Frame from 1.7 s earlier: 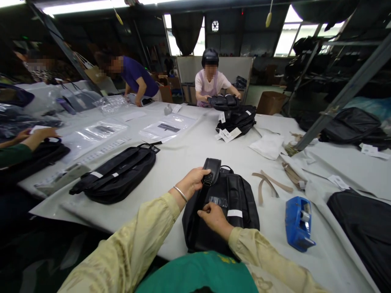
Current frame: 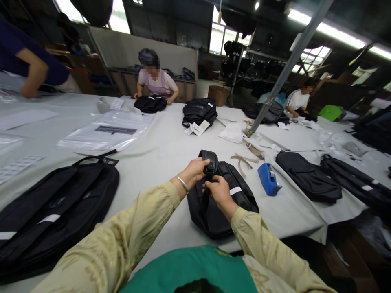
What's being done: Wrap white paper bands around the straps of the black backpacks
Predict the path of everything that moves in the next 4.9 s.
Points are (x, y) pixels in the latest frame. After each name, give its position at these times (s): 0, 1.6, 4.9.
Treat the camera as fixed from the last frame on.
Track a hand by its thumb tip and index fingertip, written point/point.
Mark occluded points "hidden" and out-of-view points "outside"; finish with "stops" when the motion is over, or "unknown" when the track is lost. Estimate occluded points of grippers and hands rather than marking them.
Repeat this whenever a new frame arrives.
black backpack: (224, 199) (223, 182) (223, 194)
white paper band with brown backing: (240, 167) (240, 167) (221, 228)
left hand: (211, 159)/(210, 159) (204, 158)/(205, 157) (202, 202)/(199, 203)
right hand: (206, 181)/(210, 176) (203, 193)/(201, 194) (204, 206)/(207, 208)

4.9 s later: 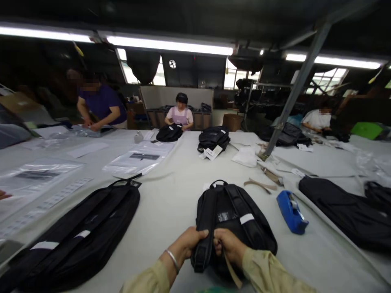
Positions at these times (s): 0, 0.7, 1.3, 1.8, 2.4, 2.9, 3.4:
black backpack: (234, 224) (235, 221) (235, 220) (233, 217) stops
white paper band with brown backing: (230, 267) (224, 262) (216, 235) (221, 240) (216, 234) (212, 232) hidden
left hand: (211, 231)/(209, 232) (210, 236)/(208, 237) (206, 235)/(204, 240) (209, 235)/(207, 239) (209, 237)/(206, 241) (210, 239)/(210, 241) unknown
right hand: (213, 237)/(216, 239) (211, 230)/(216, 237) (212, 234)/(215, 239) (214, 240)/(214, 240) (217, 238)/(218, 238) (201, 232)/(201, 234) (201, 234)/(198, 236)

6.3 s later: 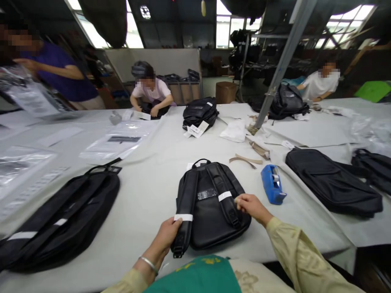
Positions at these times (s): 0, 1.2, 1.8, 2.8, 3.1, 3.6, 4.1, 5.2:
black backpack: hidden (204, 206) (207, 205) (206, 203) (207, 202) (206, 203) hidden (211, 202)
white paper band with brown backing: hidden (174, 218) (182, 216) (191, 214) (193, 215) (193, 213) hidden (193, 216)
right hand: (238, 201)/(238, 207) (173, 220)/(174, 220) (180, 248)/(189, 212) (179, 243)/(199, 213) (187, 242)/(197, 217) (204, 206)/(202, 211) (197, 209)/(197, 211) (208, 212)/(210, 222)

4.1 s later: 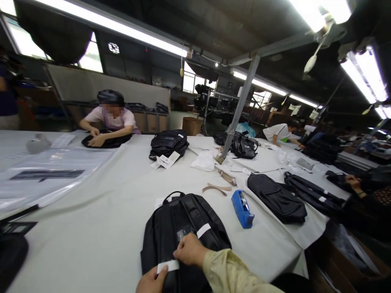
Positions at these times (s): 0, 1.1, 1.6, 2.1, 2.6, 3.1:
white paper band with brown backing: hidden (174, 266) (174, 264) (172, 262) (172, 255) (176, 258)
right hand: (177, 256)/(177, 258) (191, 256)/(194, 269) (178, 255)/(188, 264) (175, 257)/(184, 262) (170, 260)/(169, 263) (177, 265)/(174, 267)

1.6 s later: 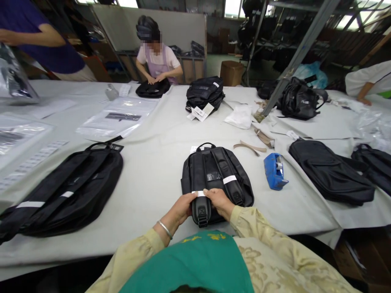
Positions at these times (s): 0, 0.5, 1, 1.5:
left hand: (200, 192)/(202, 197) (198, 192)/(203, 201) (205, 208)/(205, 214) (208, 210)/(210, 218)
right hand: (203, 189)/(210, 197) (200, 189)/(207, 194) (197, 190)/(197, 191) (202, 194)/(200, 195)

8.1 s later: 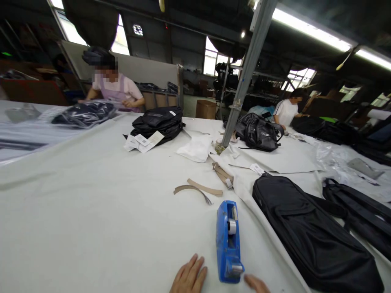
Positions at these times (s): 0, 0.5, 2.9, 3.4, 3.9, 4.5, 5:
blue tape dispenser: (229, 242) (231, 227) (264, 240) stops
black backpack: (312, 234) (312, 234) hidden hidden hidden outside outside

